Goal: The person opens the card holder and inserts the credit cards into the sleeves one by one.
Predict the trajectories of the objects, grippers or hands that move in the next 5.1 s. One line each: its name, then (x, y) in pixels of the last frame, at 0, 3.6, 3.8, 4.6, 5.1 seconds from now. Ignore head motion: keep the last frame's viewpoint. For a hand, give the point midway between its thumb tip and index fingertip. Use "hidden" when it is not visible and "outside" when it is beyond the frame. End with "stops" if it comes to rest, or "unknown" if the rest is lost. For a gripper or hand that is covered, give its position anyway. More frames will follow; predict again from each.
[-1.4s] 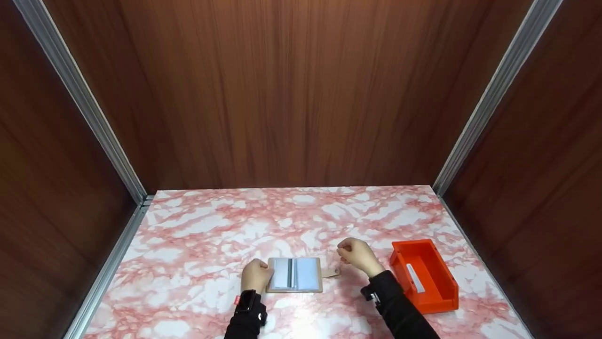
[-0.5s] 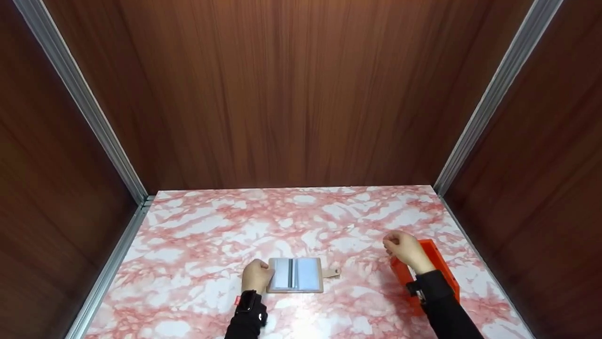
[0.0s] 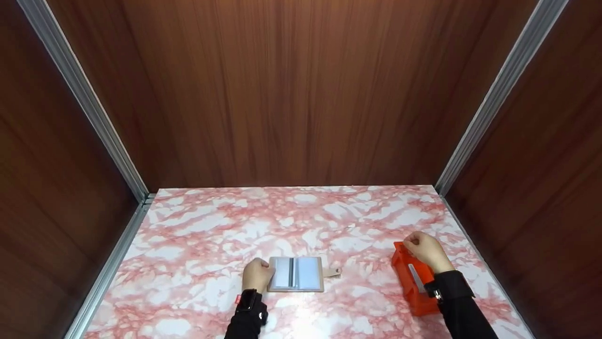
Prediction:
white credit card: (417, 278) (416, 273) (416, 271) (419, 263) (419, 254)
right hand: (409, 240) (421, 263) (424, 262) (430, 252) (430, 241)

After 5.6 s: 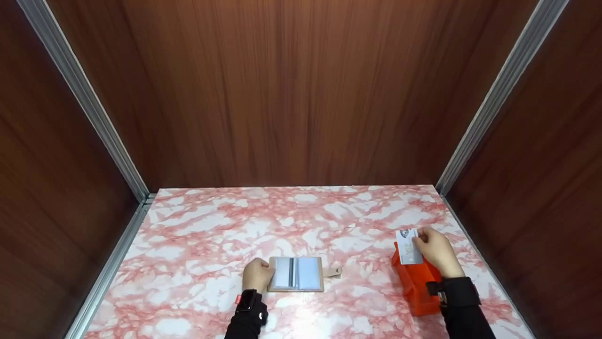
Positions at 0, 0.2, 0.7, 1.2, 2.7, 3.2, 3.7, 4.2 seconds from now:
white credit card: (409, 247) (402, 243) (382, 241) (356, 245) (313, 259) (311, 259) (308, 258) (295, 255)
left hand: (274, 266) (275, 266) (275, 266) (275, 258) (310, 251) (309, 253) (305, 250) (292, 249)
right hand: (420, 234) (412, 232) (392, 230) (365, 234) (324, 248) (324, 250) (323, 246) (327, 251)

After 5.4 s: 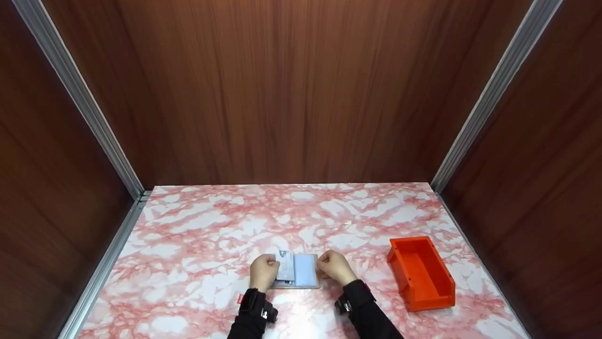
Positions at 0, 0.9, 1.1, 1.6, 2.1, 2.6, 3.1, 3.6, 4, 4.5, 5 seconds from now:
white credit card: (285, 264) (286, 268) (287, 269) (289, 268) (295, 269) (299, 269) stops
left hand: (282, 258) (282, 263) (283, 263) (285, 263) (291, 262) (293, 262) (297, 262) (298, 264) (294, 261) (281, 256) (271, 257)

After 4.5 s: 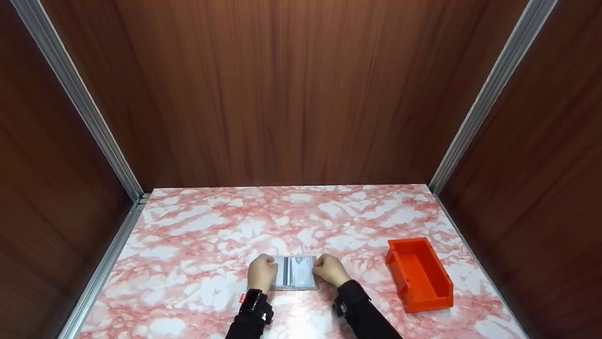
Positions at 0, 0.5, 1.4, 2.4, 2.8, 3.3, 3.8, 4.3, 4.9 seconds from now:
tan card holder: (291, 272) (291, 272) (290, 273) (291, 272) (293, 272) (294, 272) (298, 273) (303, 272) (305, 269)
left hand: (279, 258) (270, 258) (267, 264) (271, 262) (274, 260) (284, 256) (297, 256) (305, 261) (299, 263)
right hand: (321, 266) (321, 266) (321, 265) (320, 267) (319, 264) (309, 266) (304, 262) (306, 257) (314, 258)

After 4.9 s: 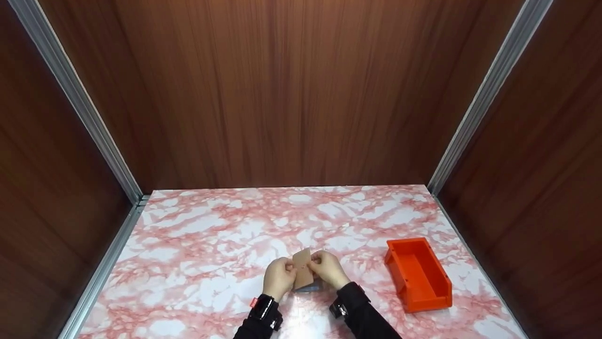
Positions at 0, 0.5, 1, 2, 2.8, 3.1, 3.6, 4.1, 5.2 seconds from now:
right hand: (314, 259) (318, 261) (320, 263) (323, 265) (325, 266) (329, 259) (342, 254) (342, 263) (331, 263)

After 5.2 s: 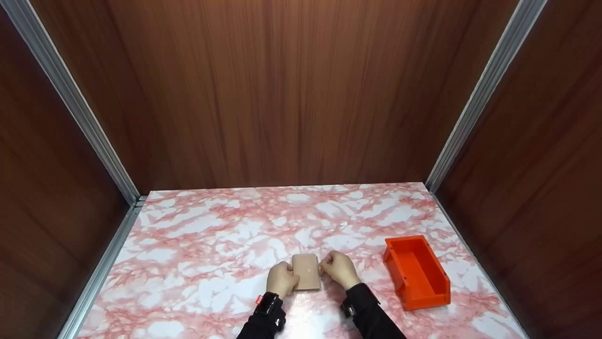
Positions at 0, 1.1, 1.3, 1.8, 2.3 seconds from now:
right hand: (330, 262) (317, 263) stops

